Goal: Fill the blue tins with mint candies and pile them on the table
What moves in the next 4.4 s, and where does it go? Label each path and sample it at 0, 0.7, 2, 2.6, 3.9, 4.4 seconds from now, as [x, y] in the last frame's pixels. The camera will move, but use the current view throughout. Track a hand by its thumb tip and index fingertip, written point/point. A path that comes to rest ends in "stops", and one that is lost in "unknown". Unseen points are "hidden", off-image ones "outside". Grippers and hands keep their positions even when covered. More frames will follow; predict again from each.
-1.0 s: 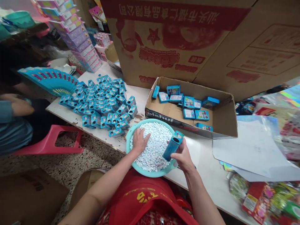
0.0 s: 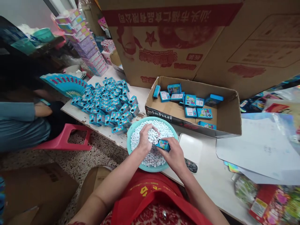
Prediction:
blue mint tin: [163, 145] [158, 141] [160, 140] [162, 138] [173, 140] [165, 142]
right hand: [159, 146]/[161, 140] [154, 143]/[157, 137] [157, 143]/[157, 136] [159, 142]/[160, 135] [171, 142]/[173, 136] [162, 145]/[163, 138]

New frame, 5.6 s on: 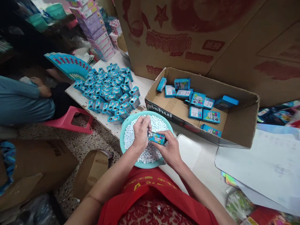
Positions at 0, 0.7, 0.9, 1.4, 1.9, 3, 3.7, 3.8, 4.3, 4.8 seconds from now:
blue mint tin: [157, 138] [159, 138] [160, 138] [165, 135] [195, 143] [192, 146] stops
blue mint tin: [211, 130] [211, 130] [211, 130] [211, 130] [211, 130] [234, 127] [170, 137] [168, 136] [155, 131] [166, 129]
left hand: [150, 115]/[149, 123] [151, 116]/[150, 123] [153, 118]/[153, 123] [146, 114]/[147, 119] [151, 131]/[145, 124] [149, 122]/[148, 124] [145, 124]/[145, 126] [146, 125]/[146, 127] [150, 125]/[153, 124] [151, 127]/[151, 129]
right hand: [153, 140]/[156, 133] [153, 140]/[157, 133] [153, 139]/[157, 133] [159, 142]/[164, 134] [190, 145]/[195, 143] [223, 129]/[235, 123] [174, 131]/[171, 130] [172, 131]/[172, 130] [158, 130]/[158, 122] [160, 133]/[165, 124]

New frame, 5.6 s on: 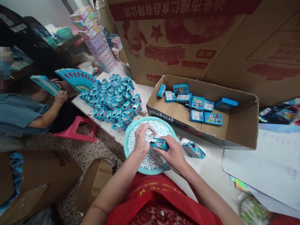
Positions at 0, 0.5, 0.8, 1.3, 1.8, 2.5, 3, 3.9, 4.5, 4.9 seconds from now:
blue mint tin: [159, 144] [160, 143] [160, 143] [160, 143] [161, 141] [171, 142] [164, 142] [159, 140] stops
left hand: [149, 123]/[149, 129] [153, 123]/[152, 127] [152, 122]/[152, 125] [153, 124]/[153, 126] [151, 123]/[151, 125] [160, 137]/[159, 135] [151, 125]/[150, 128] [151, 121]/[150, 125] stops
right hand: [155, 147]/[157, 140] [155, 146]/[158, 140] [156, 145]/[159, 138] [155, 145]/[158, 138] [157, 144]/[160, 137] [169, 145]/[173, 138] [161, 145]/[164, 139] [154, 144]/[158, 137] stops

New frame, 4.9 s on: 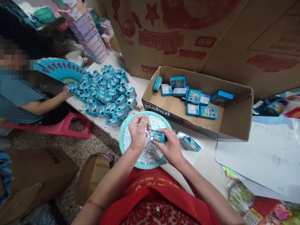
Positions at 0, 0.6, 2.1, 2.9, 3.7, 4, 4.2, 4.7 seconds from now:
blue mint tin: [190, 143] [190, 143] [94, 124] [97, 121] stops
blue mint tin: [157, 136] [159, 140] [190, 151] [192, 149] [167, 143] [165, 141] [167, 140] [120, 135]
left hand: [147, 115]/[146, 122] [145, 117]/[145, 122] [95, 123]/[91, 124] [107, 124]/[103, 121] [154, 124]/[162, 128] [153, 129]/[155, 128] [152, 131]/[153, 127] [121, 141]/[119, 132]
right hand: [152, 141]/[155, 134] [155, 144]/[160, 136] [191, 155]/[202, 154] [200, 160]/[203, 156] [164, 146]/[169, 140] [161, 144]/[165, 139] [163, 144]/[168, 139] [124, 143]/[133, 130]

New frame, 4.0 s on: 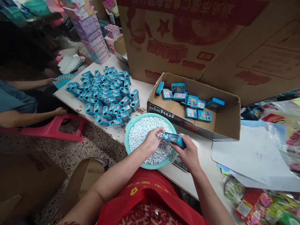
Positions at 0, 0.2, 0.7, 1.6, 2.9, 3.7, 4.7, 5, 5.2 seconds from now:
blue mint tin: [173, 139] [174, 139] [130, 134] [102, 123] hidden hidden hidden hidden hidden
bunch of blue mint tins: [104, 95] [104, 95] [104, 95] [104, 95] [99, 91] [98, 88] [98, 84] [96, 84] [94, 84]
left hand: [161, 128]/[163, 128] [161, 130]/[161, 127] [132, 139]/[129, 130] [97, 126]/[84, 117] unknown
right hand: [170, 142]/[174, 137] [173, 141]/[176, 138] [138, 141]/[144, 129] [105, 126]/[123, 116] [93, 118]/[113, 106] [94, 110]/[113, 99] [129, 105]/[135, 90] unknown

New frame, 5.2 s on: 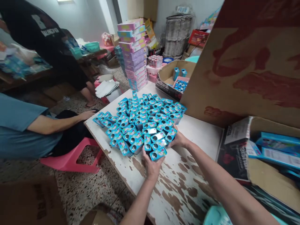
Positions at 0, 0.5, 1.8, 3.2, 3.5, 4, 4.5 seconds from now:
bunch of blue mint tins: [141, 122] [140, 118] [137, 116] stops
left hand: [163, 155]/[143, 146] [156, 146]/[139, 139] [168, 178]/[147, 162] unknown
right hand: [168, 146]/[170, 121] [158, 134]/[163, 117] outside unknown

